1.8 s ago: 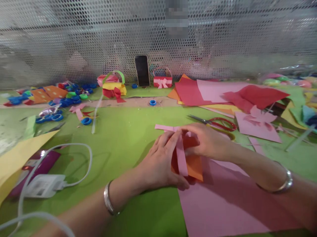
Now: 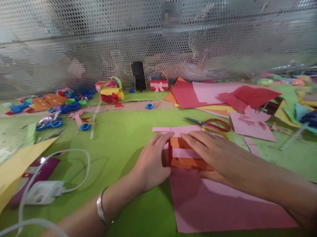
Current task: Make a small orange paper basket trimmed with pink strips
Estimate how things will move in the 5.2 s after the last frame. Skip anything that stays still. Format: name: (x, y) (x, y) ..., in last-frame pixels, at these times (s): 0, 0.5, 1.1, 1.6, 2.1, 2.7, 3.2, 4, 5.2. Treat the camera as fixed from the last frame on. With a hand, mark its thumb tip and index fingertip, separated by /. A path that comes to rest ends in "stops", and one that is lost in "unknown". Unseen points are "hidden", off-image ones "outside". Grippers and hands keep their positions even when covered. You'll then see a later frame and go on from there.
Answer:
orange paper basket with pink trim: (188, 155) (183, 148) (174, 134) (176, 139) (174, 134) (174, 136) (173, 133) (167, 122) (175, 129)
left hand: (168, 165)/(175, 134) (167, 161)/(172, 132) (165, 148)/(160, 126) (160, 149)/(169, 130) (159, 134)/(157, 132) (160, 135)/(163, 136) (158, 140)/(159, 134) (152, 132)/(146, 128) (180, 149)/(169, 124)
right hand: (195, 172)/(181, 141) (184, 156)/(175, 136) (187, 130)/(191, 129) (187, 131)/(194, 133) (186, 131)/(193, 133) (188, 130)/(189, 129) (188, 131)/(189, 128) (189, 123)/(196, 131) (180, 134)/(182, 135)

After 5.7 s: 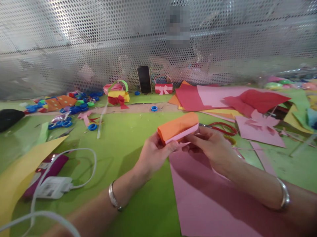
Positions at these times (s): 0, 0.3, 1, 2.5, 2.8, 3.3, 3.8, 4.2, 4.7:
orange paper basket with pink trim: (178, 129) (176, 127) (180, 132) (174, 127) (173, 130) (175, 132) (178, 134) (180, 142) (185, 160)
left hand: (183, 141)/(179, 131) (181, 137)/(183, 136) (183, 144)/(183, 150) (173, 135)/(175, 136) (175, 138)/(174, 136) (176, 141)/(174, 134) (170, 137)/(172, 135) (171, 140)/(174, 139) (178, 151)/(187, 150)
right hand: (183, 135)/(185, 136) (183, 137)/(184, 136) (178, 142)/(186, 149) (184, 132)/(189, 144) (185, 133)/(192, 145) (185, 133)/(187, 129) (186, 137)/(186, 128) (186, 140)/(184, 137) (187, 146)/(182, 153)

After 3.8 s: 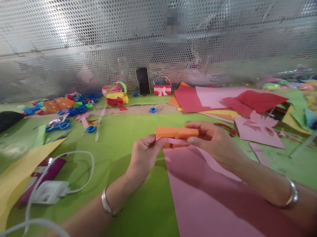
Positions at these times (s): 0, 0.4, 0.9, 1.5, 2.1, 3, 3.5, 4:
orange paper basket with pink trim: (177, 137) (179, 145) (184, 163) (181, 152) (176, 142) (179, 152) (178, 157) (167, 110)
left hand: (169, 139)/(171, 137) (170, 143)/(172, 141) (177, 154)/(186, 153) (173, 149)/(173, 140) (177, 153)/(174, 144) (181, 152)/(180, 147) (172, 143)/(171, 149) (147, 130)/(155, 137)
right hand: (185, 139)/(185, 130) (184, 143)/(183, 139) (186, 150)/(181, 156) (193, 138)/(191, 142) (182, 148)/(180, 141) (184, 147)/(183, 148) (185, 142)/(191, 153) (166, 107)/(169, 109)

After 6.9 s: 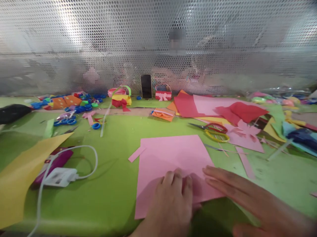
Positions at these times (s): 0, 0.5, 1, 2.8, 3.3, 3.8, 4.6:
large pink paper sheet: (176, 170) (183, 177) (184, 176) (187, 175) (184, 165) (183, 163) (181, 162)
left hand: (197, 204)/(189, 177) (152, 174)/(150, 151) (148, 207)/(167, 203) (163, 195)/(157, 198) (151, 199)/(157, 204) (155, 193)/(156, 201) (154, 186)/(151, 195)
right hand: (227, 214)/(206, 179) (237, 208)/(213, 200) (241, 205)/(219, 197) unknown

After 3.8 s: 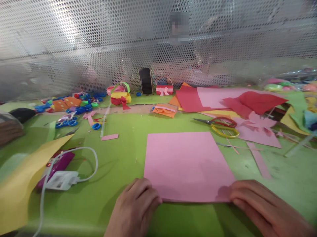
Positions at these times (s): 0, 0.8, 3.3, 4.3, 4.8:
left hand: (157, 197)/(158, 205) (156, 188)/(153, 198) (132, 210)/(142, 195) (156, 193)/(163, 200) (154, 184)/(163, 190)

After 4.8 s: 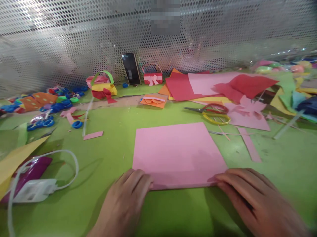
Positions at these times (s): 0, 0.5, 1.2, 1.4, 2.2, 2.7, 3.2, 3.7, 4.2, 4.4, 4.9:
left hand: (142, 184)/(153, 188) (150, 178)/(151, 183) (162, 195)/(173, 181) (159, 197)/(171, 182) (120, 204)/(138, 186) (141, 197)/(153, 185) (142, 190)/(152, 180) (149, 177)/(150, 179) (147, 170)/(147, 177) (157, 180)/(166, 176) (135, 187)/(159, 179)
right hand: (223, 187)/(215, 180) (220, 180)/(219, 178) (196, 189)/(184, 186) (197, 191)/(183, 186) unknown

